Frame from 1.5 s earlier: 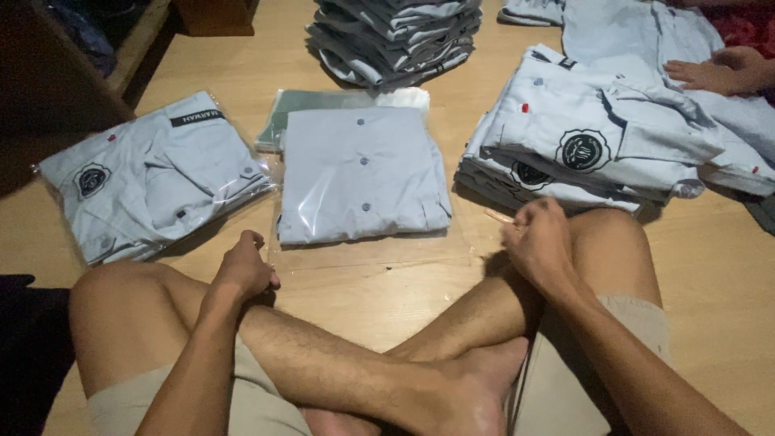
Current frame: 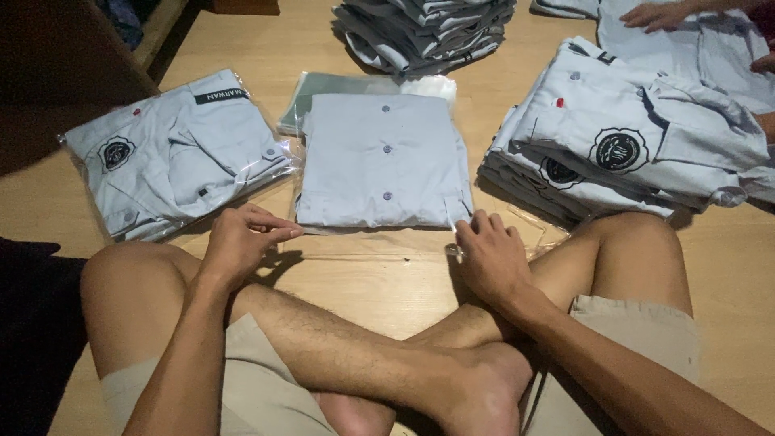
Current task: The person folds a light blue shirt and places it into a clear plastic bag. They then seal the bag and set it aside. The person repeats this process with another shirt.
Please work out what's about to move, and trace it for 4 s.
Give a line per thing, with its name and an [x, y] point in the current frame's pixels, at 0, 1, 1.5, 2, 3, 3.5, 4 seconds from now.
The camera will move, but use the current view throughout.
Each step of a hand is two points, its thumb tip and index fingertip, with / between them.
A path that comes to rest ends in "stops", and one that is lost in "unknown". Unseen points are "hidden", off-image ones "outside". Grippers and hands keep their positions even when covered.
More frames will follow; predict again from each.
left hand: [299, 233]/[295, 223] [288, 253]/[294, 245] [294, 256]/[293, 256] [294, 254]/[292, 254] [301, 214]/[300, 217] [299, 215]/[292, 223] [299, 218]/[294, 205]
right hand: [462, 258]/[462, 241] [486, 252]/[488, 246] [495, 247]/[490, 247] [495, 254]/[485, 249] [489, 198]/[489, 194] [487, 204]/[497, 206] [444, 204]/[463, 182]

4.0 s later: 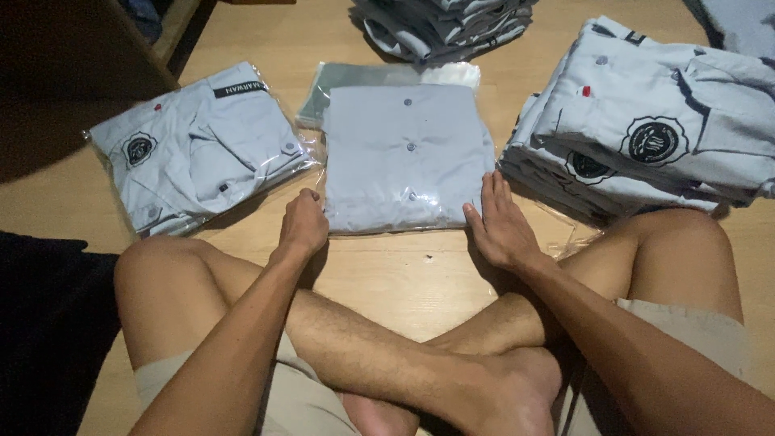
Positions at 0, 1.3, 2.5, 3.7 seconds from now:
folded light blue shirt in clear plastic bag: [409, 161] [413, 178] [420, 204] [419, 204]
left hand: [318, 213]/[313, 200] [399, 209]/[361, 183] [419, 203]/[403, 174] [359, 216]/[342, 202]
right hand: [466, 199]/[486, 176] [432, 227]/[446, 193] [420, 219]/[431, 182] [448, 208]/[449, 199]

